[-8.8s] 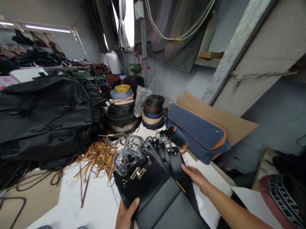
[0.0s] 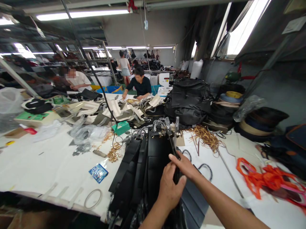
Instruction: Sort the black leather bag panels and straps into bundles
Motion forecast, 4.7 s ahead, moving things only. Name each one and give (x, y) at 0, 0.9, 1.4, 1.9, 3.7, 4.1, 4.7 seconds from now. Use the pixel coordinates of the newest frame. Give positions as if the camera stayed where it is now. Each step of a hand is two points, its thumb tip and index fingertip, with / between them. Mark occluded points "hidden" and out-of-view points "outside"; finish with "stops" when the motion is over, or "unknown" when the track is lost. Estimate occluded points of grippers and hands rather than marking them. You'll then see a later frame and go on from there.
small bundle of black leather bag panels: (171, 167) (176, 172) (175, 174) (177, 169) (183, 175) (212, 174) hidden
left hand: (181, 176)/(176, 160) (181, 184)/(179, 164) (166, 173)/(166, 159) (179, 183)/(185, 173) (188, 183)/(184, 160) (178, 186)/(175, 177) (174, 184)/(172, 172)

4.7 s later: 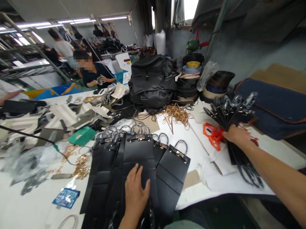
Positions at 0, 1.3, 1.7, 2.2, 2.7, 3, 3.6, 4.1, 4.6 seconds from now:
large bundle of black leather bag panels: (131, 178) (129, 185) (133, 188) (132, 189) (137, 189) (145, 180) (141, 176) (185, 178) (179, 197)
left hand: (146, 180)/(142, 168) (122, 177)/(118, 168) (122, 178)/(114, 169) (123, 178)/(118, 170) (149, 192)/(149, 176) (120, 180)/(114, 172) (149, 197)/(150, 185) (151, 199)/(152, 184) (163, 192)/(168, 187)

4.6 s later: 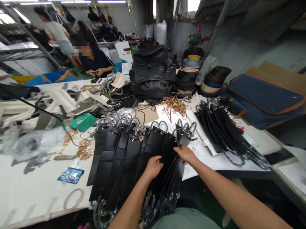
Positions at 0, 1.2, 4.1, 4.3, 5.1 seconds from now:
large bundle of black leather bag panels: (176, 165) (161, 160) (162, 158) (163, 157) (163, 155)
left hand: (161, 165)/(165, 162) (161, 159)/(159, 151) (150, 163)/(145, 153) (130, 160)/(120, 155) (127, 157)/(118, 154)
right hand: (173, 147)/(177, 151) (156, 147)/(162, 146) (161, 150)/(165, 144) unknown

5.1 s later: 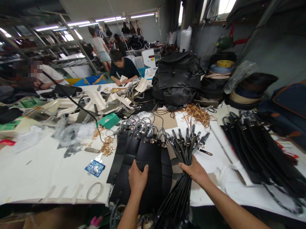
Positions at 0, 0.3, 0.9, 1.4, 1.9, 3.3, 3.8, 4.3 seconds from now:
large bundle of black leather bag panels: (184, 170) (182, 171) (182, 172) (183, 173) (181, 174) (276, 130) hidden hidden
left hand: (147, 164)/(137, 159) (182, 184)/(182, 171) (141, 170)/(133, 163) (187, 192)/(186, 174) (135, 166)/(126, 160) unknown
right hand: (180, 162)/(185, 156) (180, 162)/(185, 155) (180, 164)/(185, 154) (180, 167)/(187, 156) (183, 165)/(188, 157) (266, 166)/(285, 147) unknown

